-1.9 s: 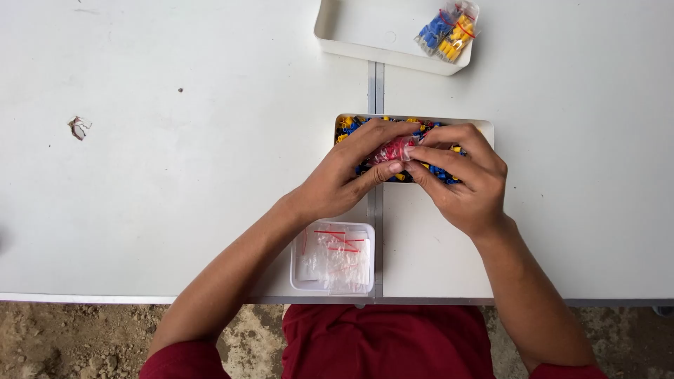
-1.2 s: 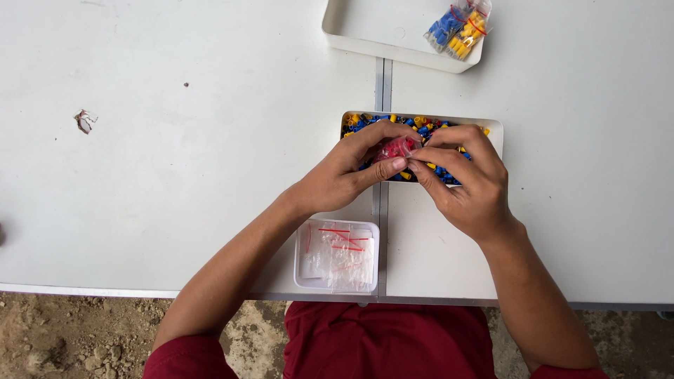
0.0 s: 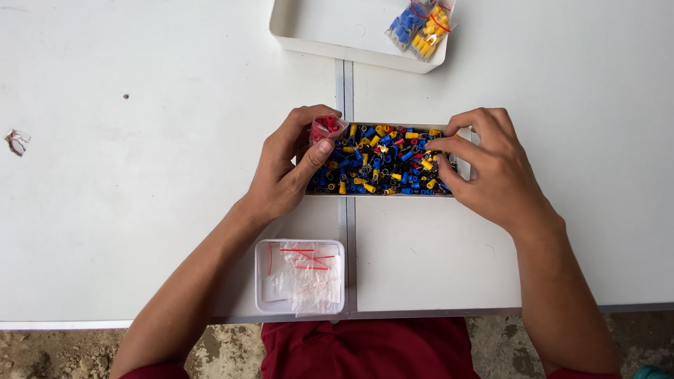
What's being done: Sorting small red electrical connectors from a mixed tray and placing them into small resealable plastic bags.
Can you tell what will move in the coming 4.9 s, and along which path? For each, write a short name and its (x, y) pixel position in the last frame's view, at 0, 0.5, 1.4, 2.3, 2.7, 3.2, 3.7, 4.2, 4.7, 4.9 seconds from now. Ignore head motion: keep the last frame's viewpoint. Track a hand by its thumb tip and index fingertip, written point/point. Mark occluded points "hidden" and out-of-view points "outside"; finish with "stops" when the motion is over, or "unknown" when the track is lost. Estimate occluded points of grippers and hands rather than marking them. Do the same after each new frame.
small clear bag of red connectors: (326, 130) (327, 131) (327, 131) (328, 130) (327, 131) (328, 131) (324, 129) (304, 113) (279, 119) (240, 112)
left hand: (327, 141)/(336, 121) (327, 143)/(333, 121) (329, 143)/(335, 123) (329, 142)/(335, 122) (330, 142)/(336, 122) (329, 143)/(337, 124) (326, 141)/(333, 120) (308, 125)/(313, 98) (282, 130)/(287, 105) (242, 122)/(249, 101)
right hand: (441, 153)/(429, 147) (432, 173)/(402, 153) (442, 167)/(430, 163) (428, 154)/(427, 137) (429, 145)/(435, 146) (425, 161)/(407, 142) (428, 158)/(419, 145) (406, 157)/(387, 128) (405, 143)/(387, 128) (369, 148)/(335, 130)

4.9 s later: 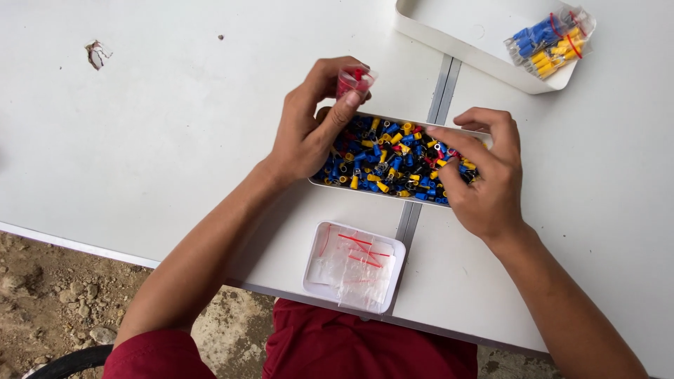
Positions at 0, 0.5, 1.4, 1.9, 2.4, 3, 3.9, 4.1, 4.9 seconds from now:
small clear bag of red connectors: (354, 83) (324, 66) (325, 69) stops
left hand: (355, 94)/(364, 74) (327, 77)/(335, 60) (327, 80)/(334, 59) stops
right hand: (460, 155)/(432, 128) (424, 144)/(404, 124) (404, 136)/(392, 120) (409, 134)/(404, 124) (398, 152)/(359, 134) (409, 153)/(379, 138) (398, 138)/(395, 132) (401, 140)/(399, 135) (406, 155)/(385, 141)

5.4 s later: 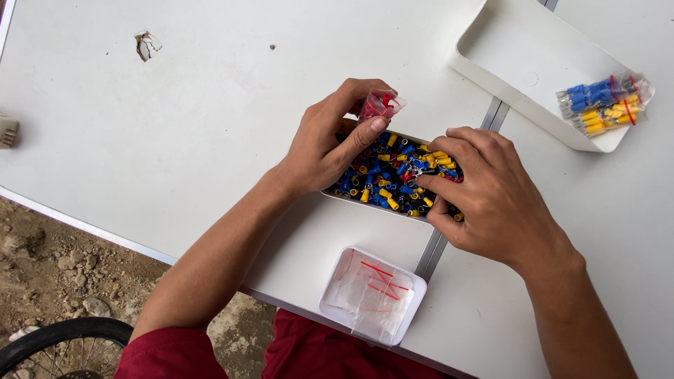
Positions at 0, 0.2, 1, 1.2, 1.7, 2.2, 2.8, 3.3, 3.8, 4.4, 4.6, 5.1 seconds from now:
small red connector: (406, 176) (406, 176) (403, 177) (432, 171) (445, 165) hidden hidden hidden hidden hidden hidden hidden
right hand: (438, 194)/(422, 181) (438, 193)/(427, 182) (407, 180)/(406, 174) (439, 175)/(430, 164) (448, 172)/(442, 168) (413, 206)/(401, 189) (419, 175)/(416, 161) (403, 169)/(409, 159) (399, 181)/(407, 174) (423, 204)/(415, 182) (417, 200)/(417, 179) (440, 165)/(428, 174)

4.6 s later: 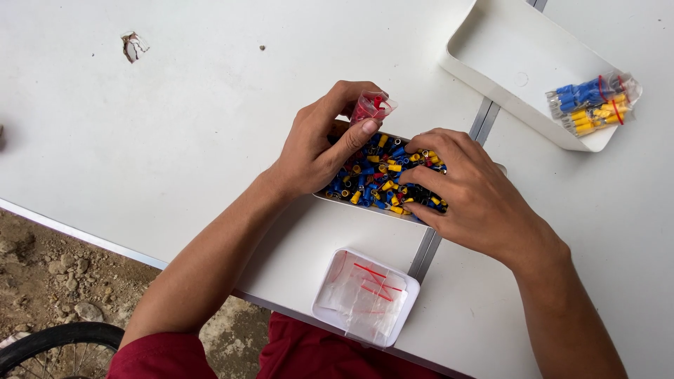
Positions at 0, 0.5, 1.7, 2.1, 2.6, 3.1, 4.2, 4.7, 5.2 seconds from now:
small clear bag of red connectors: (372, 108) (372, 108) (372, 109) (373, 110) (372, 111) (373, 111) (399, 153) (412, 172) (412, 170)
small red connector: hidden hidden hidden hidden (419, 197) (420, 197) (454, 178) (426, 174) (427, 173)
left hand: (373, 121)/(380, 100) (373, 121)/(380, 99) (374, 120)/(381, 98) (374, 122)/(382, 102) (375, 122)/(382, 103) (376, 124)/(383, 102) (396, 163)/(409, 139) (417, 191)/(417, 154) (418, 190)/(415, 152)
right hand: (408, 201)/(408, 180) (431, 166)/(419, 175) (440, 194)/(418, 204) (437, 198)/(415, 205) (439, 194)/(428, 209) (425, 201)/(425, 201) (461, 190)/(454, 156) (432, 184)/(439, 177) (444, 173)/(439, 168)

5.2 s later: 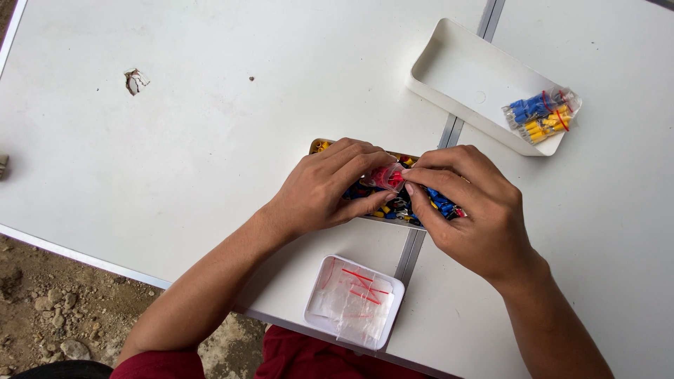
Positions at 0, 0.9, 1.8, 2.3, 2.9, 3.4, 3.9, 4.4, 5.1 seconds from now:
small clear bag of red connectors: (386, 177) (369, 155) (351, 128) stops
left hand: (393, 195)/(388, 161) (373, 172)/(370, 141) (356, 140)/(354, 120) stops
right hand: (413, 177)/(408, 173) (435, 173)/(423, 170) (413, 211)/(408, 212) (415, 203)/(388, 197) (409, 204)/(393, 204) (411, 198)/(412, 199) (414, 200)/(412, 206) (402, 198)/(399, 208) (384, 203)/(398, 186)

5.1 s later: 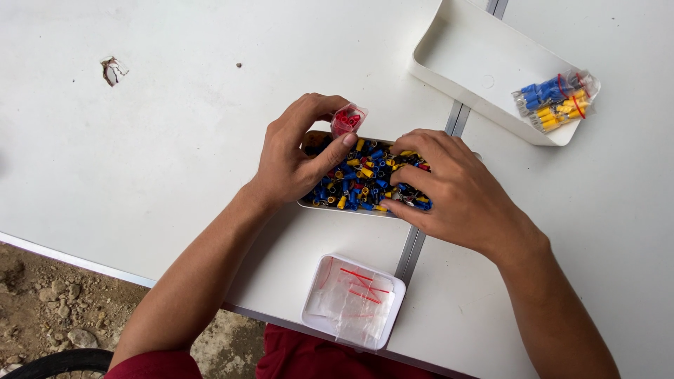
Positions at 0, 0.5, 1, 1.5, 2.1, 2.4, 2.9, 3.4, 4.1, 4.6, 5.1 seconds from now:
left hand: (351, 134)/(349, 112) (341, 123)/(344, 107) (342, 126)/(343, 107) stops
right hand: (384, 200)/(398, 182) (361, 205)/(356, 166) (394, 207)/(358, 202) (396, 202)/(368, 196) (405, 195)/(381, 187) (406, 186)/(384, 178) (397, 194)/(394, 189) (389, 197)/(385, 192) (377, 217)/(344, 202) (379, 215)/(349, 205) (372, 218)/(357, 204)

